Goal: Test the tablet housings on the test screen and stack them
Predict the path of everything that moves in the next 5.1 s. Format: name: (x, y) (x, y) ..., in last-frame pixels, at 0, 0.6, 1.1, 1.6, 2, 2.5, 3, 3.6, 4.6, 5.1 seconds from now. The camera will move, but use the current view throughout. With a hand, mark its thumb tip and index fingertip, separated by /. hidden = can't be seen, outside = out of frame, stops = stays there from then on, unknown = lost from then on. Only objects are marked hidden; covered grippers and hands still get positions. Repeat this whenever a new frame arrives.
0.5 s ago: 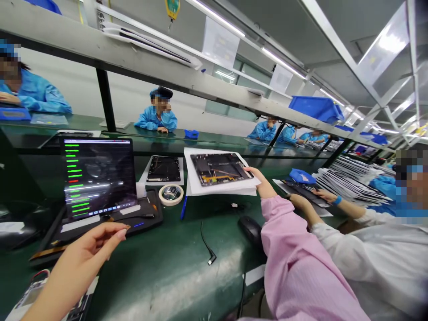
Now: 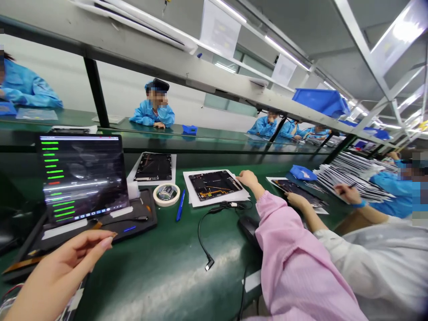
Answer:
black tablet housing on white sheet: (214, 185) (213, 184) (214, 179) (180, 203) (151, 277) (150, 288) (150, 287) (150, 287) (166, 273) (163, 274)
orange flex ribbon cable: (107, 235) (103, 234) (101, 233) (60, 228) (72, 236) (118, 273) (122, 276) (118, 279) (114, 282) (114, 282)
left hand: (112, 243)/(112, 236) (114, 241)/(113, 236) (111, 238)/(112, 233) (66, 226)/(73, 220) (84, 237)/(89, 234) (121, 275)/(122, 277) (119, 278)/(127, 280) (125, 280)/(128, 280) (124, 242)/(125, 240) (132, 212)/(132, 198)
right hand: (236, 173)/(236, 173) (233, 175)/(235, 175) (231, 164)/(233, 166) (223, 187)/(220, 190) (192, 238)/(190, 237) (141, 277)/(137, 276) (134, 276)/(135, 276) (136, 275)/(136, 275) (210, 260)/(219, 267) (209, 265)/(217, 269)

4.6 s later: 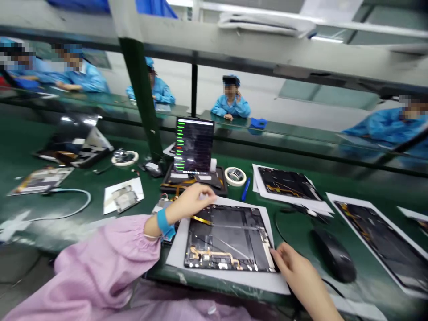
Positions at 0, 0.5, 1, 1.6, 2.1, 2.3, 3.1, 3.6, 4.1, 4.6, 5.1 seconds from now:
black tablet housing on white sheet: (229, 237) (227, 237) (228, 241) (228, 242) (228, 250) (227, 251) (235, 260) (230, 258) stops
left hand: (213, 198)/(210, 197) (217, 181)/(216, 171) (241, 213)/(236, 212) (243, 209)/(237, 209) (246, 220)/(239, 218) (247, 220)/(239, 218) (250, 226)/(243, 223) (249, 228)/(242, 227) (249, 227)/(241, 226) (236, 192)/(235, 189) (179, 169)/(176, 163)
right hand: (271, 250)/(279, 261) (270, 254)/(277, 262) (329, 262)/(326, 258) (303, 312)/(300, 303) (281, 253)/(274, 249) (281, 253)/(273, 248) (281, 269)/(270, 258) (290, 269)/(283, 269) (285, 265)/(280, 265) (275, 268)/(272, 259) (275, 265)/(272, 258)

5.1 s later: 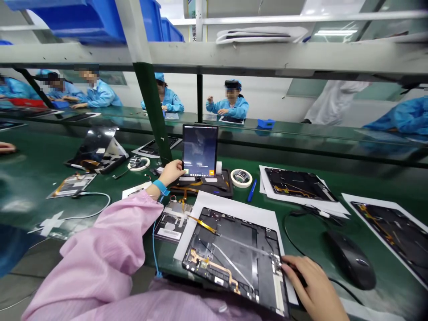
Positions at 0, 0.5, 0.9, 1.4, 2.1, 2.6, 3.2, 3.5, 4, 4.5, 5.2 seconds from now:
black cable with angled plug: (284, 228) (285, 228) (285, 227) (285, 227) (286, 226) (285, 228) (286, 228) (311, 241) stops
black cable with straight plug: hidden hidden hidden hidden hidden hidden (317, 307) (321, 285) (291, 262) (289, 265) (292, 270)
left hand: (187, 173)/(184, 167) (187, 172)/(185, 163) (183, 166)/(186, 159) (188, 155)/(187, 156) (198, 149)/(187, 142) (259, 225)/(250, 226) (255, 224)/(243, 227) (256, 223)/(243, 225) (256, 223)/(244, 225) (256, 223)/(244, 225) (257, 222)/(247, 221)
right hand: (284, 269)/(282, 263) (284, 269)/(282, 262) (285, 270)/(282, 262) (284, 270)/(283, 262) (286, 274)/(282, 263) (291, 268)/(281, 267) (317, 271)/(310, 259) (333, 277)/(329, 262) (286, 259)/(285, 258) (289, 266)/(284, 245) (341, 259)/(348, 238)

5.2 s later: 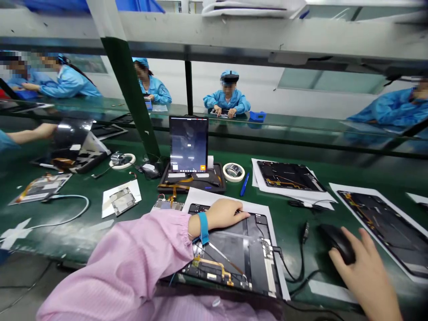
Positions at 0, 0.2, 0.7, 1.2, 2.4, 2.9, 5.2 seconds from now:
black tablet housing on white sheet: (229, 248) (230, 248) (230, 248) (228, 249) (225, 249) (230, 251) (219, 246)
blue pen: (244, 185) (244, 185) (244, 185) (244, 185) (244, 185) (244, 185) (299, 202)
black cable with straight plug: (284, 261) (284, 261) (284, 261) (279, 249) (283, 251) (301, 286) (301, 286)
left hand: (251, 216)/(240, 215) (251, 216)/(240, 216) (250, 216)/(240, 215) (250, 216)/(238, 219) (249, 217)/(236, 220) (250, 217)/(239, 219) (180, 167)/(174, 166)
right hand: (330, 246)/(336, 226) (328, 247)/(334, 227) (327, 246)/(329, 229) (273, 250)/(275, 257) (276, 254)/(273, 246) (325, 244)/(340, 230) (291, 206)/(288, 201)

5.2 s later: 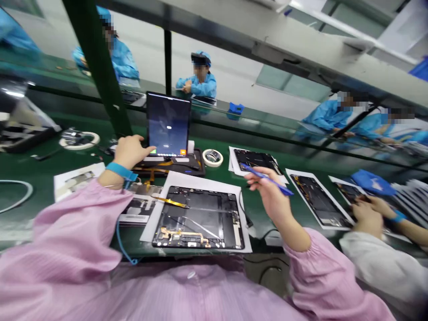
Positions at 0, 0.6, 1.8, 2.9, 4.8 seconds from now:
black tablet housing on white sheet: (199, 218) (199, 218) (199, 218) (206, 184) (197, 134)
blue pen: (266, 179) (259, 203) (216, 156) hidden (217, 169)
orange flex ribbon cable: (174, 202) (184, 209) (187, 194) (156, 151) (180, 175)
left hand: (160, 149)/(152, 148) (189, 211)/(180, 208) (193, 195)/(186, 197) (159, 143)/(159, 146) (192, 176)/(187, 176)
right hand: (260, 182)/(258, 179) (241, 203)/(244, 206) (221, 161)/(216, 153) (222, 163)/(222, 166) unknown

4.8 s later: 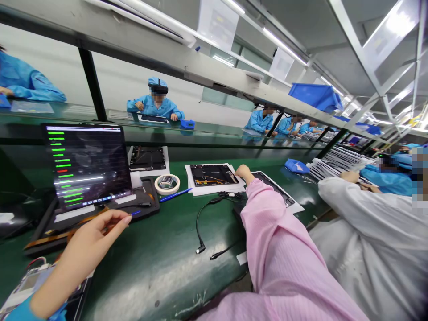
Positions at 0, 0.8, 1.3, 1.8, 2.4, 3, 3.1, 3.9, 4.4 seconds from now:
black tablet housing on white sheet: (213, 175) (215, 172) (213, 162) (210, 139) (159, 256) (152, 267) stops
orange flex ribbon cable: (122, 219) (122, 219) (120, 217) (109, 215) (96, 213) (136, 247) (137, 247) (137, 251) (124, 256)
left hand: (133, 219)/(129, 220) (131, 218)/(128, 219) (130, 218)/(127, 218) (120, 211)/(118, 213) (106, 208)/(107, 211) (136, 248)/(140, 251) (136, 250)/(141, 252) (136, 254)/(142, 255) (118, 200)/(118, 188)

